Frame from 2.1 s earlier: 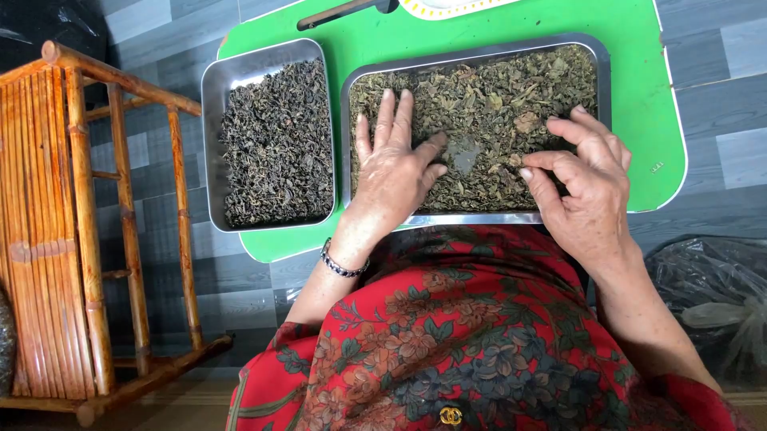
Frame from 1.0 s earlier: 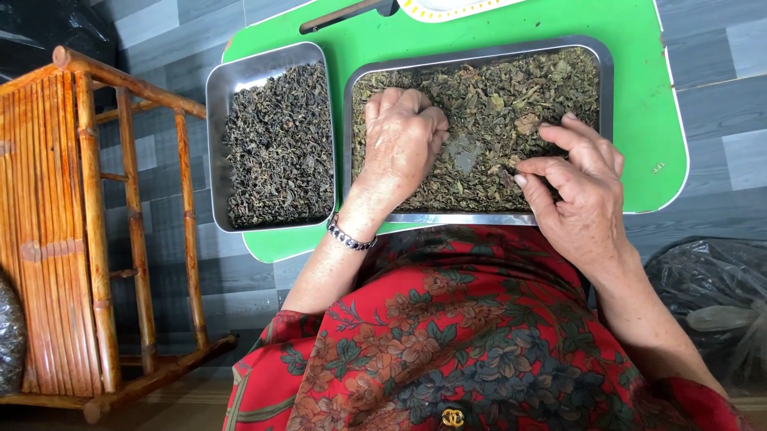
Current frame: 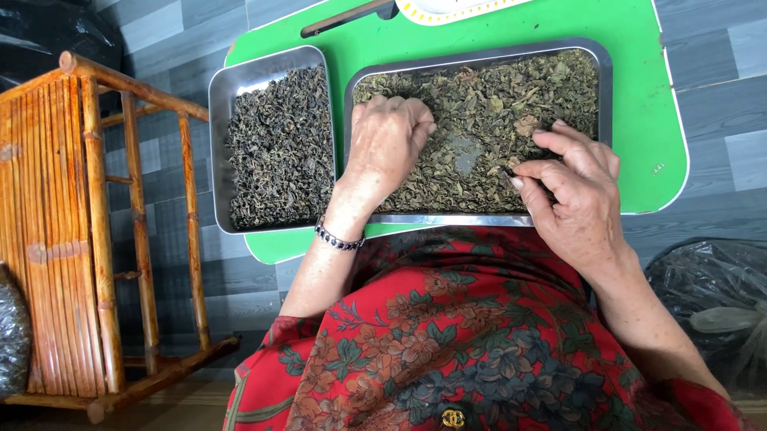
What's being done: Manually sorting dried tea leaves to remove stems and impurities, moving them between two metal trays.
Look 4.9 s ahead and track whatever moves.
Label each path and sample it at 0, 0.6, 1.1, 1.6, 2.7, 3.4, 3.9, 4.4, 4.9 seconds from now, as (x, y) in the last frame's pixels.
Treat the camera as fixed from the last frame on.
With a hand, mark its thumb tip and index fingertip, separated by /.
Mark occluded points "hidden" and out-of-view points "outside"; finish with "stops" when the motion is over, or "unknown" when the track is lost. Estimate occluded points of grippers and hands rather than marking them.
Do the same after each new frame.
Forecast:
small dried tea leaf piece: hidden hidden (460, 134) (458, 148) (471, 176) (469, 173) (275, 170) hidden hidden
left hand: (428, 122)/(422, 130) (463, 144)/(457, 140) (458, 138)/(458, 149) (452, 154)/(465, 167) (464, 176)/(479, 175) (455, 172)/(464, 169) (269, 174)/(272, 171) (282, 172)/(283, 169) (313, 172)/(315, 167)
right hand: (516, 175)/(518, 171) (513, 176)/(517, 170) (517, 176)/(519, 173) (490, 169)/(482, 164) (477, 168)/(477, 170) (481, 177)/(481, 168) (505, 152)/(502, 148) (477, 168)/(477, 147) (509, 153)/(492, 140)

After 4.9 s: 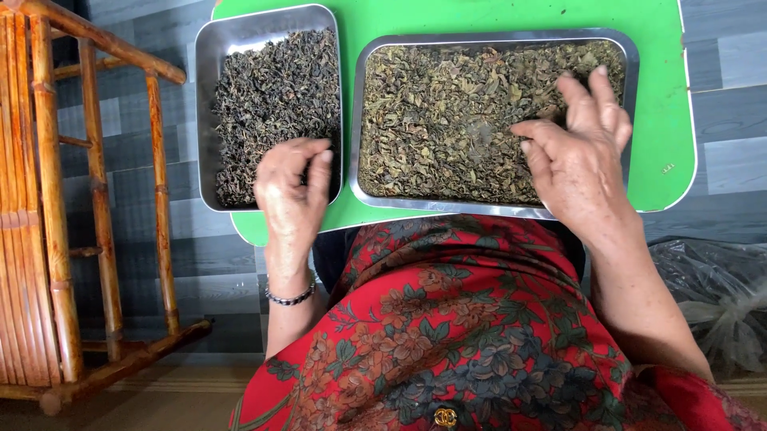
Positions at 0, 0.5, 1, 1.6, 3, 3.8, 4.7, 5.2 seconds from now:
left hand: (325, 152)/(328, 147) (463, 131)/(464, 138) (463, 120)/(466, 124) (457, 109)/(463, 118) (266, 138)/(257, 136) (476, 151)/(502, 134) (467, 149)/(480, 148) (425, 143)/(480, 111)
right hand: (531, 147)/(516, 132) (520, 158)/(521, 132) (521, 164)/(522, 132) (519, 164)/(520, 132) (535, 109)/(497, 100) (534, 154)/(522, 154) (532, 158)/(524, 154) (530, 157)/(517, 136)

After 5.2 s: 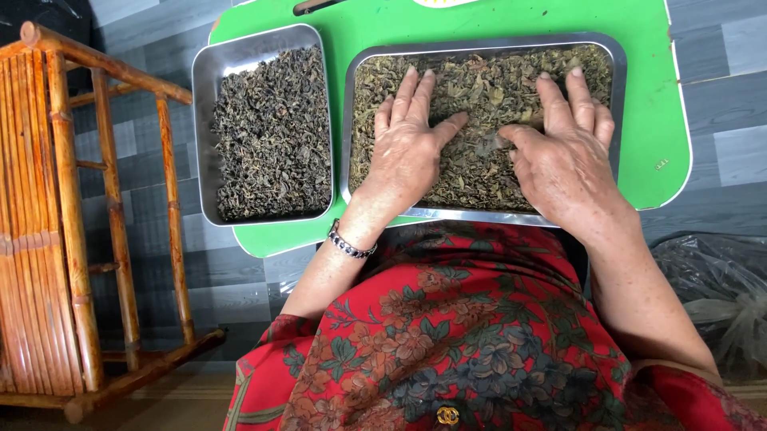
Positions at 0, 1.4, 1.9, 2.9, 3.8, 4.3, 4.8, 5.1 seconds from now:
left hand: (414, 148)/(466, 114) (395, 141)/(437, 108) (406, 148)/(428, 141) (403, 168)/(442, 163) (413, 149)/(436, 135) (425, 148)/(428, 150) (441, 144)/(438, 143) (450, 142)/(451, 136)
right hand: (519, 157)/(503, 136) (516, 154)/(498, 128) (517, 152)/(495, 128) (503, 182)/(480, 186) (475, 177)/(469, 146) (476, 180)/(471, 149) (476, 182)/(469, 151) (475, 170)/(475, 147)

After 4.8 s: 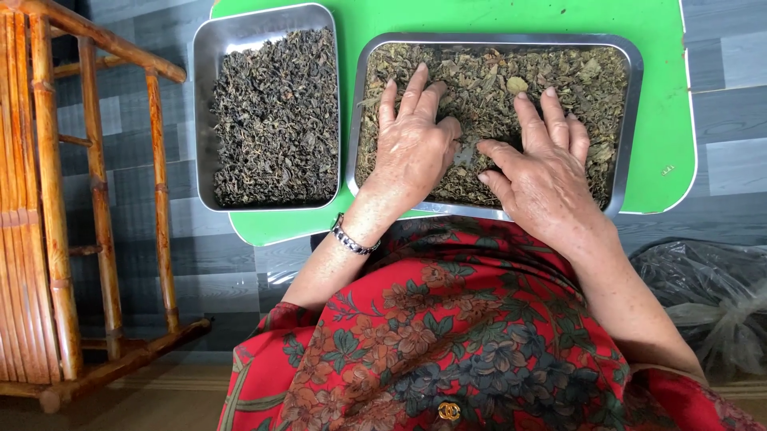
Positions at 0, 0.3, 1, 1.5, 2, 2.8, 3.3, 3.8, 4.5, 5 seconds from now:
small dried tea leaf piece: hidden (473, 131) (480, 160) (480, 157) (481, 157) (473, 149) hidden hidden hidden hidden
left hand: (452, 140)/(449, 138) (466, 137)/(468, 132) (470, 163)/(482, 161) (475, 163)/(482, 161) (482, 170)/(470, 167) (472, 152)/(470, 144) (465, 148)/(466, 143) (425, 141)/(424, 140) (449, 152)/(449, 143) (457, 138)/(449, 139)
right hand: (485, 180)/(480, 148) (487, 168)/(488, 144) (490, 160)/(488, 148) (484, 157)/(486, 147) (488, 162)/(485, 154) (514, 169)/(497, 171) (519, 169)/(501, 159) (515, 170)/(491, 165) (504, 169)/(485, 159) (503, 174)/(488, 160)

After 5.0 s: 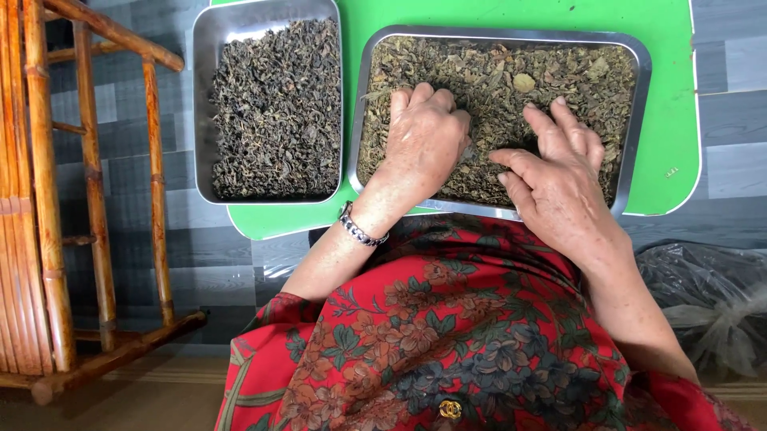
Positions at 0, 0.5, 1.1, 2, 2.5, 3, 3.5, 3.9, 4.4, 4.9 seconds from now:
left hand: (461, 136)/(452, 137) (456, 128)/(471, 139) (412, 131)/(428, 124) (288, 144)/(281, 133) (338, 143)/(335, 144) (469, 146)/(464, 153) (459, 145)/(459, 148) (424, 130)/(446, 147) (427, 124)/(433, 125) (381, 119)/(378, 114)
right hand: (507, 174)/(493, 160) (505, 175)/(496, 155) (513, 177)/(503, 155) (494, 157)/(483, 150) (492, 157)/(482, 150) (508, 160)/(502, 146) (507, 162)/(502, 146) (504, 161)/(502, 145) (515, 158)/(504, 151) (508, 163)/(487, 158)

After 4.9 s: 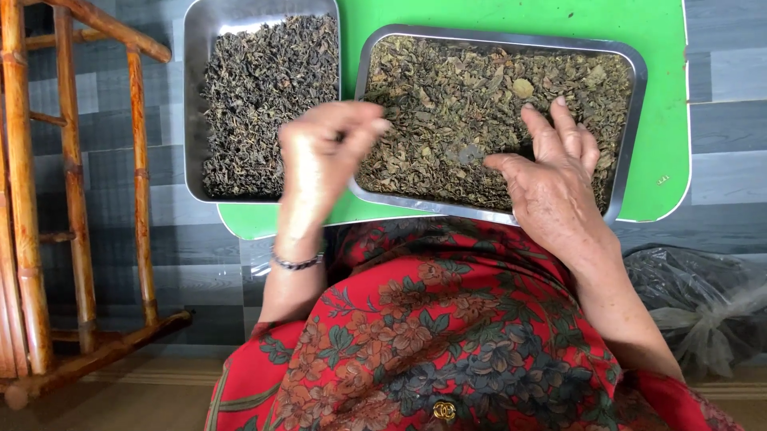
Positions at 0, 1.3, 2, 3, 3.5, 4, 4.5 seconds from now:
left hand: (384, 122)/(381, 117) (428, 130)/(439, 138) (442, 132)/(447, 130) (451, 151)/(449, 153) (442, 128)/(450, 137) (483, 145)/(474, 150) (479, 161)/(477, 163)
right hand: (509, 169)/(488, 164) (510, 172)/(509, 156) (499, 169)/(480, 146) (498, 168)/(493, 146) (504, 168)/(500, 147) (513, 168)/(509, 151) (511, 168)/(510, 150)

